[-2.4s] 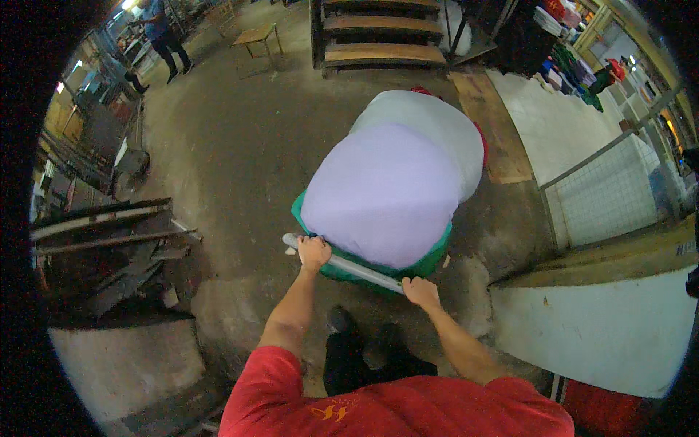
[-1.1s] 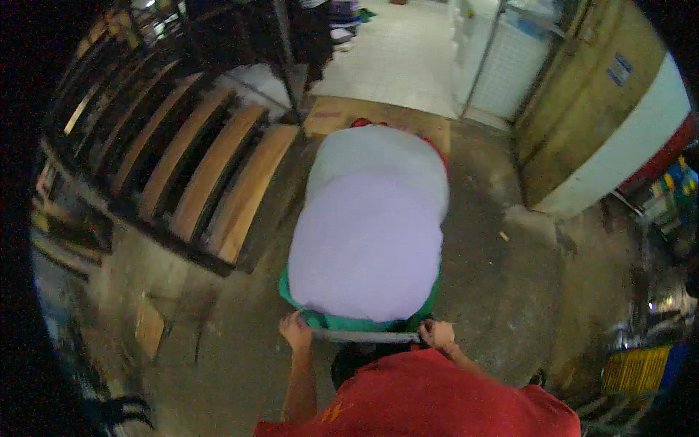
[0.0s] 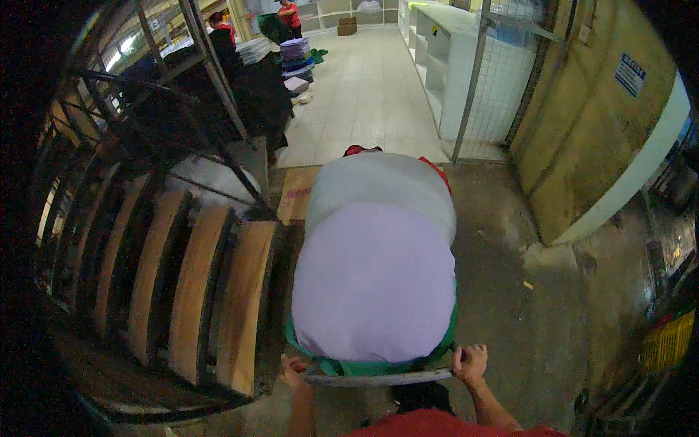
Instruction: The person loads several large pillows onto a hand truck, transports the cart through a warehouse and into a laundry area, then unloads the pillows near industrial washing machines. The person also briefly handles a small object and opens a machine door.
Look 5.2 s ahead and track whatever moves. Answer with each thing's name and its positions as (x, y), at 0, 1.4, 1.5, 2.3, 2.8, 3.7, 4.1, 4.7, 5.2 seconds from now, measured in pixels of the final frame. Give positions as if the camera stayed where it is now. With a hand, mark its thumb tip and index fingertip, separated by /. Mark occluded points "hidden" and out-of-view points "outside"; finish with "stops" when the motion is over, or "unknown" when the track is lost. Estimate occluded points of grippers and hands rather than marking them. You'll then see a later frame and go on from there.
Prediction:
hand truck loaded with large pillows: (375, 279) (388, 66) (388, 64) (382, 41) (384, 34) (383, 23) (383, 19) (378, 13) (374, 12)
left hand: (282, 354)/(297, 360) (352, 84)/(352, 90) (353, 81)/(353, 86) outside outside outside outside (385, 14)/(384, 14) (380, 7)/(379, 6)
right hand: (459, 350)/(463, 354) (431, 84)/(434, 85) (431, 80)/(434, 82) (409, 47)/(411, 51) (407, 41)/(409, 42) (402, 27)/(404, 28) (402, 20)/(405, 22) (398, 15)/(399, 16) (391, 12)/(393, 13)

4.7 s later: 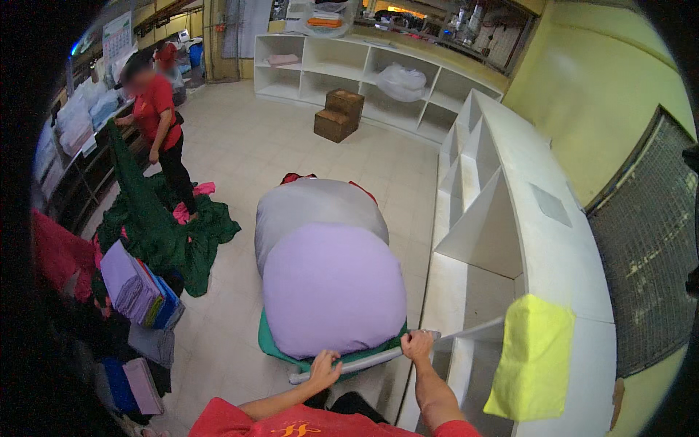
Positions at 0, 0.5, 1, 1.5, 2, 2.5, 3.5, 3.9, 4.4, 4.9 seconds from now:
hand truck loaded with large pillows: (330, 284) (343, 204) (337, 153) (322, 128) (308, 105) (290, 89) (252, 76) (237, 75) (225, 72) (222, 68)
left hand: (341, 361)/(337, 355) (362, 228)/(360, 220) (333, 197)/(331, 195) (322, 161)/(318, 160) (305, 130)/(302, 132) (288, 108)/(284, 108) (247, 88)/(245, 89) (229, 85)/(227, 86) (214, 81)/(212, 83) (216, 78)/(214, 80)
right hand: (405, 334)/(410, 339) (403, 233)/(408, 239) (387, 176)/(392, 181) (367, 141)/(370, 144) (343, 113)/(346, 115) (320, 92)/(322, 94) (276, 79)/(278, 81) (261, 78)/(264, 80) (244, 75)/(247, 77) (240, 69)/(242, 70)

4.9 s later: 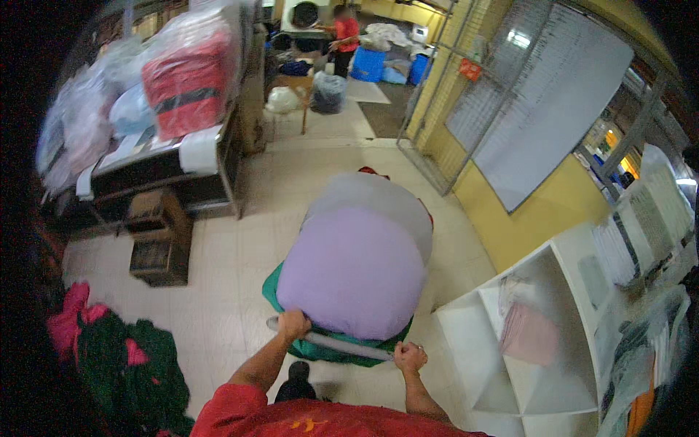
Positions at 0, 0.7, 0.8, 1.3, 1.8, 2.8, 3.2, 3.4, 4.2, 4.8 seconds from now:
hand truck loaded with large pillows: (354, 271) (407, 184) (409, 172) (407, 139) (399, 114) (372, 80) (364, 68) (363, 64) (367, 55) (379, 54)
left hand: (308, 321)/(299, 321) (401, 222)/(394, 226) (406, 206)/(399, 211) (406, 161)/(400, 166) (392, 130)/(388, 133) (355, 88)/(352, 89) (343, 74)/(339, 74) (339, 68)/(337, 68) (352, 56)/(351, 55) (372, 41)/(372, 41)
right hand: (399, 343)/(405, 350) (459, 228)/(463, 236) (459, 213)/(462, 220) (451, 172)/(455, 177) (434, 140)/(437, 146) (391, 97)/(396, 103) (373, 79)/(377, 83) (369, 75)/(373, 77) (367, 62)/(367, 65) (376, 59)/(375, 61)

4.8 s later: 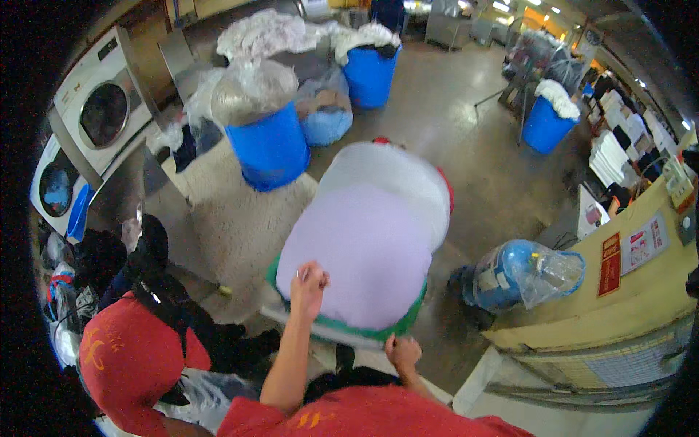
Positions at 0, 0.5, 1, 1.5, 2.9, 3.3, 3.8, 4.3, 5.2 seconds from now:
hand truck loaded with large pillows: (358, 251) (361, 176) (383, 123) (409, 88) (449, 55) (448, 48) (448, 39) (454, 34) (477, 36)
left hand: (319, 270)/(315, 263) (307, 127)/(308, 118) (342, 125)/(344, 122) (372, 100)/(370, 102) (438, 58)/(433, 61) (436, 49)/(434, 50) (434, 39)/(432, 40) (439, 35)/(437, 36) (463, 36)/(461, 38)
right hand: (393, 336)/(396, 343) (395, 233)/(398, 241) (407, 166)/(409, 173) (429, 119)/(431, 125) (469, 71)/(474, 76) (466, 63)/(469, 67) (459, 49)/(459, 52) (459, 40)/(458, 42) (478, 40)/(478, 43)

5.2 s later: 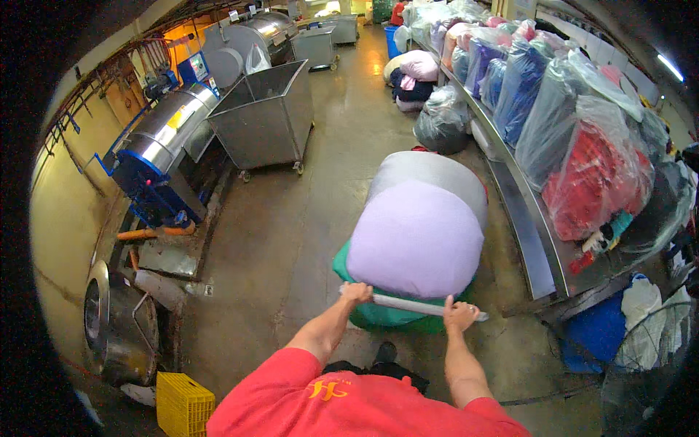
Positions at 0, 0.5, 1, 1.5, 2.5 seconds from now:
hand truck loaded with large pillows: (417, 240) (487, 210) stops
left hand: (369, 292)/(364, 291) (310, 260)/(307, 268) (307, 227)/(306, 231) (314, 100)/(314, 100) (326, 54)/(328, 55)
right hand: (450, 297)/(455, 308) (475, 288)/(477, 298) (399, 247)/(402, 247) (318, 107)/(318, 109) (329, 59)/(328, 61)

